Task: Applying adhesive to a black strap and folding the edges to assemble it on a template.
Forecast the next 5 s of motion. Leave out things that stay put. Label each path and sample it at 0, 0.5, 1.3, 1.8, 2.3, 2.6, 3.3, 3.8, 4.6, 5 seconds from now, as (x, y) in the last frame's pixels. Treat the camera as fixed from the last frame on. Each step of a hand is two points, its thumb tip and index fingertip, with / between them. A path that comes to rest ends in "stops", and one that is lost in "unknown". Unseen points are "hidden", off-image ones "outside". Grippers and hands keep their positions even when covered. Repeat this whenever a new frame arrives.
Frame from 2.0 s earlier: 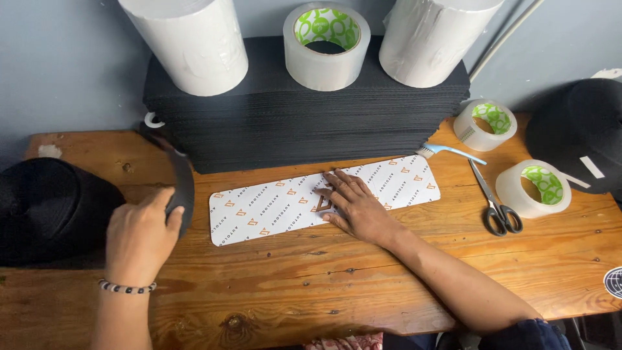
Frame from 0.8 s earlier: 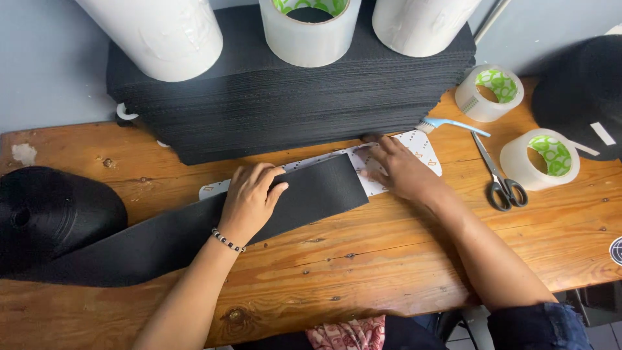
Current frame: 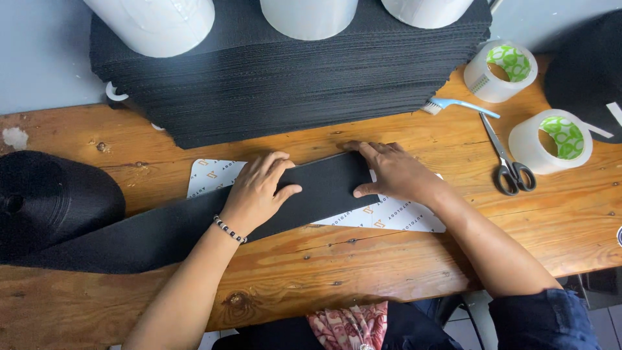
black logo panel with white printed backing: (345, 218) (326, 231) (314, 170) (307, 155) (316, 149) (310, 149) (319, 135) (329, 150) (316, 134) (317, 138)
wide black strap: (311, 192) (313, 197) (314, 180) (302, 169) (307, 160) (306, 159) (286, 141) (230, 177) (316, 155) (316, 156)
left hand: (300, 186)/(293, 167) (298, 195)/(286, 175) (302, 185)/(270, 180) (246, 191)/(240, 167) (225, 172)/(207, 173) (201, 182)/(186, 172) (182, 158)/(167, 137) (216, 172)/(209, 169) (196, 176)/(173, 177) (188, 180)/(174, 181)
right hand: (347, 197)/(353, 149) (346, 188)/(353, 150) (380, 172)/(396, 147) (392, 142)/(394, 135) (436, 131)/(441, 122) (436, 124)/(439, 116) (445, 117)/(439, 114) (451, 120)/(449, 111) (446, 121)/(458, 108) (448, 119)/(455, 112)

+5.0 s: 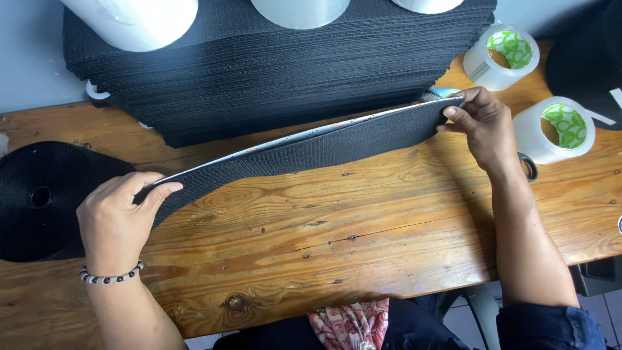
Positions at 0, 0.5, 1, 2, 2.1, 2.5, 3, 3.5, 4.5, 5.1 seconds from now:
black logo panel with white printed backing: (311, 133) (313, 131) (314, 127) (314, 131) (314, 131) (314, 132) (316, 135) (332, 174) (328, 188) (329, 188)
wide black strap: (311, 153) (307, 151) (303, 153) (302, 147) (302, 147) (302, 147) (298, 152) (183, 216) (135, 250) (137, 250)
left hand: (177, 182)/(162, 184) (178, 176)/(169, 177) (175, 168)/(161, 169) (167, 177)/(158, 172) (169, 180)/(160, 174) (169, 181)/(157, 181) (171, 183)/(159, 188) (189, 225)/(188, 225) (220, 254)/(206, 247) (219, 250)/(206, 245)
right hand: (446, 110)/(453, 102) (456, 104)/(463, 98) (457, 103)/(462, 97) (457, 102)/(464, 98) (456, 103)/(463, 99) (458, 102)/(465, 98) (460, 101)/(469, 97) (474, 125)/(472, 115) (460, 156)/(459, 127) (459, 156)/(463, 133)

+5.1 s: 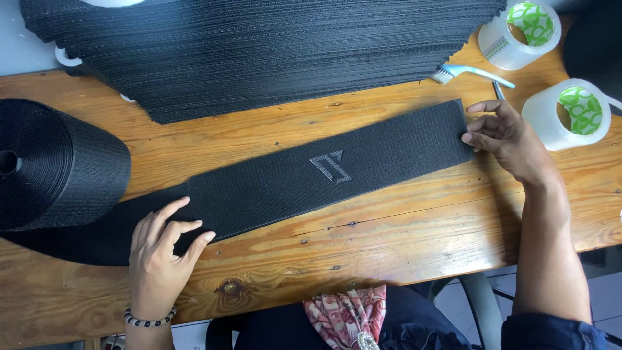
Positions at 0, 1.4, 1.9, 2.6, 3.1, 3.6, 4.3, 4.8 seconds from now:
black logo panel with white printed backing: (328, 169) (329, 170) (329, 170) (354, 155) (353, 155) (349, 142) (347, 158) (348, 159)
large roll of black strap: (53, 163) (53, 163) (53, 163) (53, 163) (53, 163) (53, 163) (53, 163) outside
wide black strap: (121, 233) (121, 232) (120, 233) (151, 228) (149, 228) (147, 229) (184, 218) (177, 222)
left hand: (212, 234)/(198, 228) (212, 235)/(199, 227) (211, 235)/(198, 228) (243, 226)/(230, 219) (242, 225)/(230, 218) (242, 222)/(227, 217) (131, 210)/(95, 161) (65, 184)/outside
right hand: (467, 138)/(473, 114) (468, 140)/(474, 118) (467, 139)/(475, 117) (487, 122)/(482, 106) (488, 121)/(478, 107) (308, 176)/(301, 168) (252, 215)/(222, 199) (254, 217)/(224, 201)

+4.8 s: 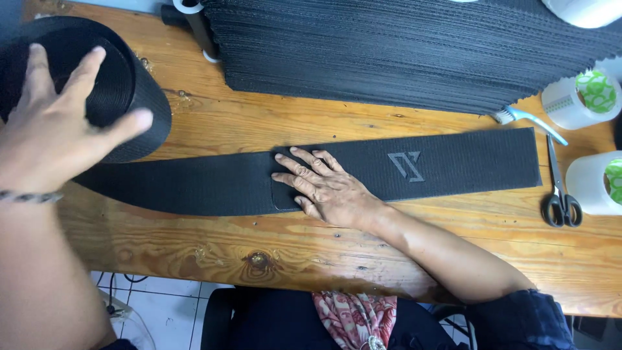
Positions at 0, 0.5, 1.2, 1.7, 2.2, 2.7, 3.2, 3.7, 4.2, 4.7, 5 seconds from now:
black logo panel with white printed backing: (404, 167) (403, 167) (405, 168) (404, 170) (405, 171) (405, 172) (407, 173) (406, 173) (407, 173) (388, 167) (388, 166)
large roll of black strap: (92, 87) (76, 65) (90, 73) stops
wide black strap: (228, 184) (228, 183) (179, 182) (179, 182) (182, 181) (182, 180) (175, 179) (167, 180) (169, 179) (159, 166) (162, 163)
left hand: (148, 119)/(95, 48) (115, 76)/(52, 24) (275, 221)/(269, 155) (276, 215)/(269, 147) (276, 214)/(272, 160) (277, 213)/(274, 166) (274, 191)/(274, 155) (266, 160)/(269, 145) (280, 153)/(279, 153) (260, 142)/(260, 141) (259, 142)/(257, 145)
right hand: (298, 199)/(276, 176) (299, 197)/(277, 176) (298, 199)/(277, 176) (295, 196)/(282, 173) (295, 198)/(282, 175) (296, 200)/(281, 175) (295, 202)/(281, 174) (296, 204)/(287, 170) (295, 203)/(289, 167) (407, 172)/(427, 132) (503, 161)/(524, 147)

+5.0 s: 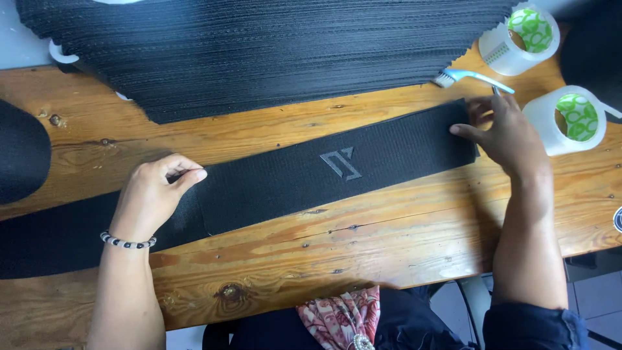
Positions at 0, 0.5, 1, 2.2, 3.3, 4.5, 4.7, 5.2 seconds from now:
black logo panel with white printed backing: (340, 164) (341, 164) (343, 162) (336, 166) (335, 165) (347, 163) (353, 162) (361, 157)
wide black strap: (92, 229) (92, 233) (92, 231) (85, 219) (80, 224) (94, 228) (101, 228) (114, 225)
left hand: (201, 174)/(200, 176) (203, 175)/(201, 176) (202, 172)/(201, 175) (191, 169)/(187, 169) (190, 169)/(191, 169) (207, 171)/(205, 169) (213, 172)/(213, 169) (221, 168)/(223, 165)
right hand: (453, 131)/(471, 110) (464, 117)/(467, 126) (469, 113)/(469, 120) (475, 120)/(479, 127) (471, 121)/(478, 127) (474, 117)/(476, 122) (476, 114)/(480, 119) (482, 109)/(485, 107)

